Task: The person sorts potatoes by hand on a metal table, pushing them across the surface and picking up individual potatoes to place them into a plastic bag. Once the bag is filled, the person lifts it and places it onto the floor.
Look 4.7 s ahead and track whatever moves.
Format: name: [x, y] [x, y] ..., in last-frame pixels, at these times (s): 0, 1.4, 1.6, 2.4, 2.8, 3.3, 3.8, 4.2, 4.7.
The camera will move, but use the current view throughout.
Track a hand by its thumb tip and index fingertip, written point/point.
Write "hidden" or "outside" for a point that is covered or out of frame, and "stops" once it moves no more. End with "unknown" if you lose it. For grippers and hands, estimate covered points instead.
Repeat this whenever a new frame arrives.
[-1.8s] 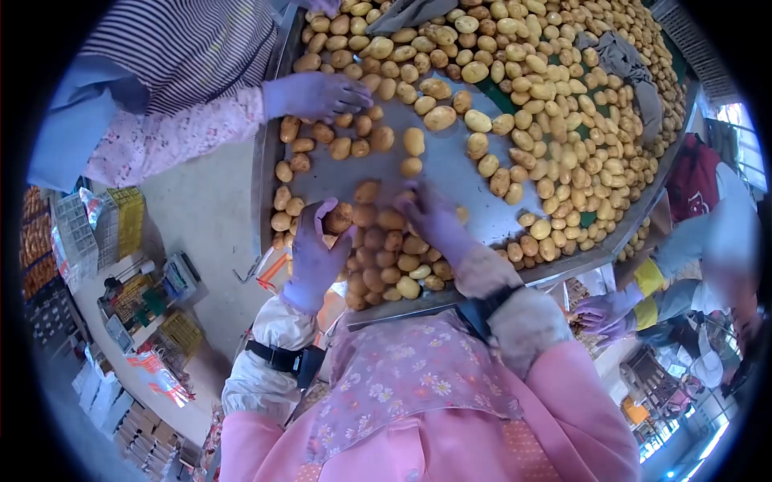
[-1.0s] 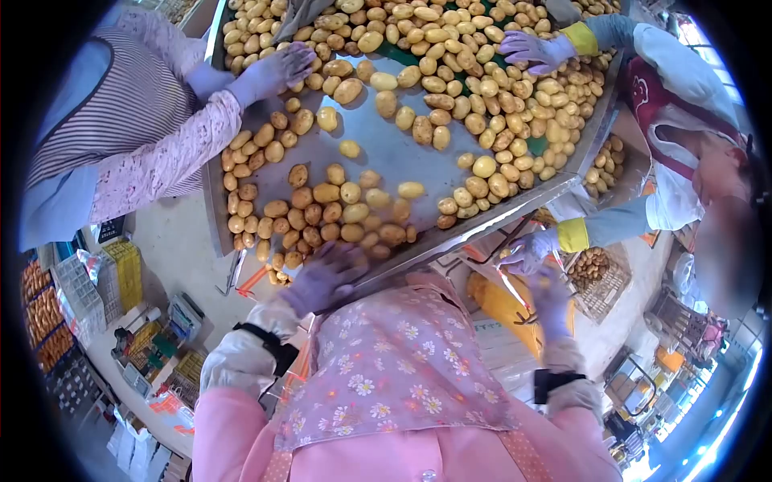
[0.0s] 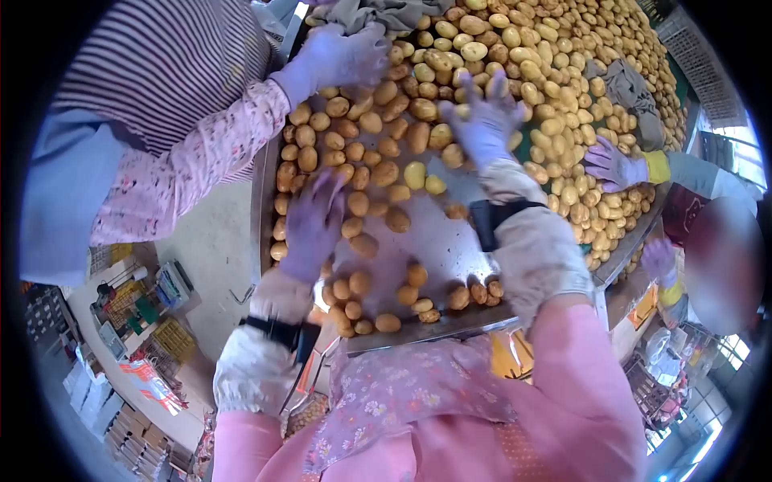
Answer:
yellow potato: hidden hidden hidden hidden hidden [399, 298] [472, 362] [492, 356] hidden
left hand: [345, 200]/[341, 171] [380, 296]/[392, 277] [364, 313]/[365, 293] [384, 331]/[394, 308] [343, 279]/[339, 253] [382, 292]/[400, 276] [446, 356]/[463, 345] [418, 329]/[425, 313] [407, 334]/[419, 318]
right hand: [452, 107]/[461, 79] [440, 279]/[450, 253] [456, 273]/[443, 245] [461, 300]/[457, 274] [462, 198]/[491, 168] [485, 318]/[492, 294] [474, 376]/[474, 347] [510, 356]/[488, 343] [552, 391]/[564, 386]

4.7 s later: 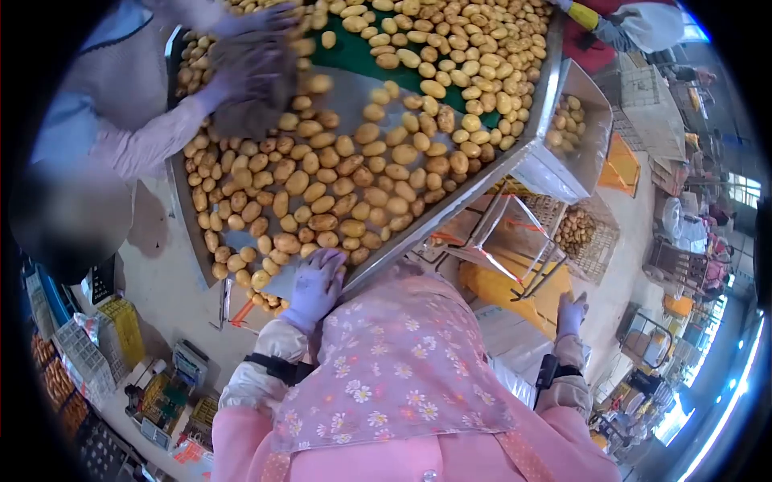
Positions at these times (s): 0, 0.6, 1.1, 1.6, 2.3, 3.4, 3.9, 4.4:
left hand: [339, 275]/[343, 254] [278, 300]/[275, 282] [253, 218]/[241, 195] [291, 265]/[280, 242] [328, 232]/[328, 215] [266, 237]/[264, 226] [284, 244]/[292, 237] [287, 252]/[277, 228]
right hand: [564, 288]/[576, 277] [354, 184]/[338, 170] [347, 211]/[322, 195] [381, 246]/[382, 237] [372, 225]/[370, 214] [297, 163]/[293, 155] [487, 228]/[497, 212] [587, 222]/[595, 207]

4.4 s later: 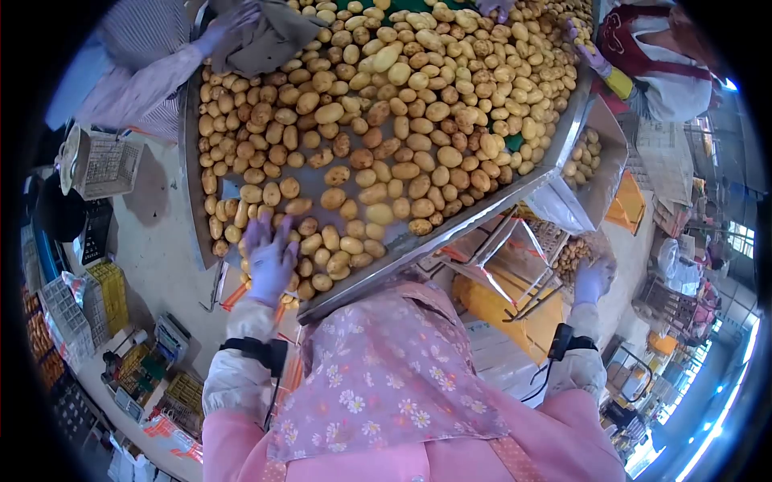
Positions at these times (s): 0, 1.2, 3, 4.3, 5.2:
left hand: [292, 245]/[285, 219] [334, 265]/[335, 235] [324, 216]/[319, 195] [318, 246]/[318, 221] [336, 268]/[335, 243]
right hand: [590, 256]/[600, 243] [419, 185]/[419, 155] [361, 180]/[355, 159] [388, 210]/[379, 189] [425, 209]/[435, 175]

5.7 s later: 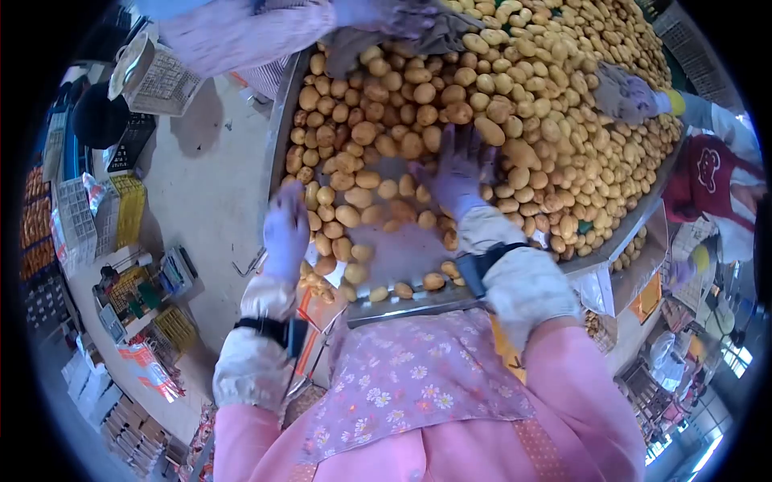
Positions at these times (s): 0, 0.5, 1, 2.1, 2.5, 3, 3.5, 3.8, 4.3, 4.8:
left hand: [310, 211]/[305, 194] [378, 247]/[373, 223] [350, 205]/[352, 183] [481, 307]/[488, 285] [435, 291]/[449, 268] [333, 255]/[336, 232] [355, 249]/[358, 223] [337, 261]/[338, 239] [372, 190]/[376, 172] [397, 295]/[412, 276]
right hand: [416, 172]/[436, 137] [452, 259]/[451, 238] [437, 203]/[432, 191] [489, 291]/[484, 274] [546, 290]/[556, 273] [442, 190]/[455, 152] [473, 262]/[481, 233] [417, 217]/[410, 201] [517, 276]/[513, 264] [452, 236]/[468, 207]

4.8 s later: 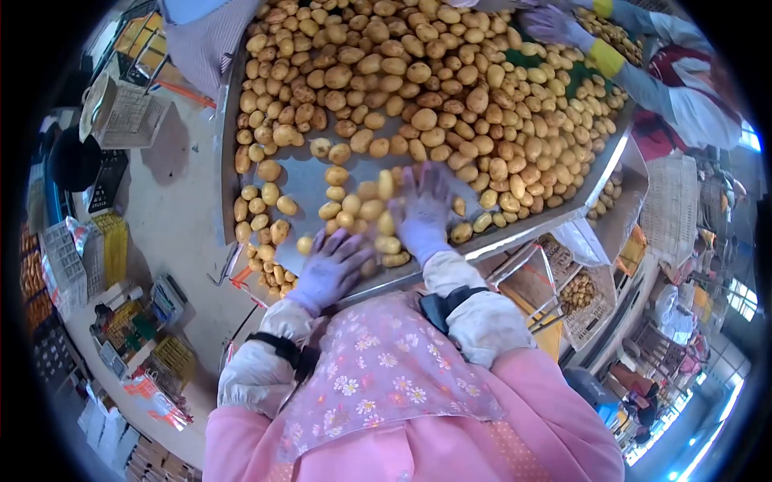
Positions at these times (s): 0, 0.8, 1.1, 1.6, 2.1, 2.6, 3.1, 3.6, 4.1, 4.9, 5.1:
left hand: [355, 273]/[366, 250] [296, 217]/[298, 202] [377, 268]/[391, 249] [285, 265]/[290, 242] [331, 216]/[323, 179] [294, 254]/[295, 231] [309, 170]/[312, 147] [277, 205]/[276, 193] [309, 213]/[301, 192] [338, 194]/[338, 190] [343, 199]/[342, 192]
right hand: [401, 204]/[411, 171] [532, 291]/[534, 283] [554, 282]/[574, 271] [393, 203]/[375, 167] [422, 223]/[413, 194] [400, 197]/[396, 183] [399, 161]/[398, 151] [382, 166]/[385, 154] [539, 261]/[539, 247] [553, 273]/[563, 259] [420, 204]/[426, 178]

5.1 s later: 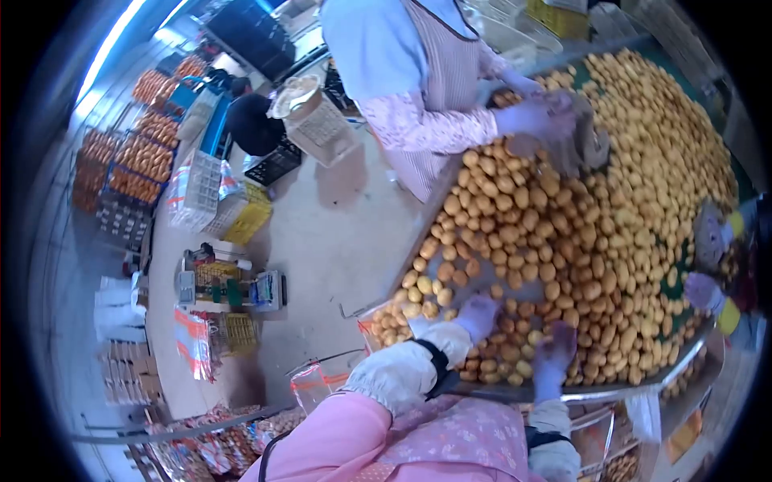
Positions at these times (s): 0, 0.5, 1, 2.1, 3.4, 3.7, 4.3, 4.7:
left hand: [493, 313]/[494, 308] [441, 301]/[443, 295] [530, 399]/[549, 379] [470, 297]/[477, 284] [526, 434]/[542, 412] [414, 394]/[416, 382] [356, 462]/[365, 460] [357, 457]/[364, 452]
right hand: [544, 342]/[558, 323] [491, 295]/[497, 269] [581, 396]/[575, 386] [512, 296]/[516, 277] [581, 453]/[592, 440] [578, 408]/[598, 389] [456, 363]/[463, 315] [405, 378]/[402, 349]

